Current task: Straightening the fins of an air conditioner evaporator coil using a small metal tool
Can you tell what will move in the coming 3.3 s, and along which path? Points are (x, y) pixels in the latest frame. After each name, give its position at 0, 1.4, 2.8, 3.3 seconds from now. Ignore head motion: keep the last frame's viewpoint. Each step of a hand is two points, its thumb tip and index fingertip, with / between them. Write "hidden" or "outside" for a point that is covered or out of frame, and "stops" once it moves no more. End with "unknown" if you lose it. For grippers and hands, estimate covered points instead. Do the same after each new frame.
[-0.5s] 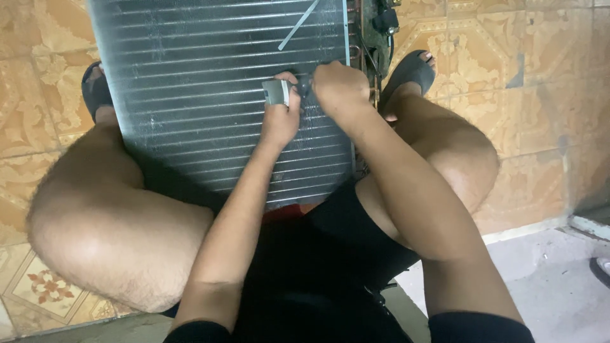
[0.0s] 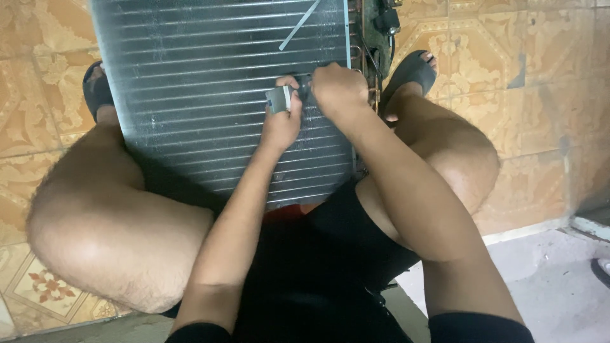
thin flat metal blade: (306, 90) (310, 101) (310, 108) (309, 113)
left hand: (293, 93)/(297, 86) (293, 100)/(297, 94) (292, 105)/(298, 97) (291, 107)/(296, 100)
right hand: (331, 88)/(326, 95) (325, 96)/(328, 101) (321, 103)/(326, 111) (309, 102)/(323, 115)

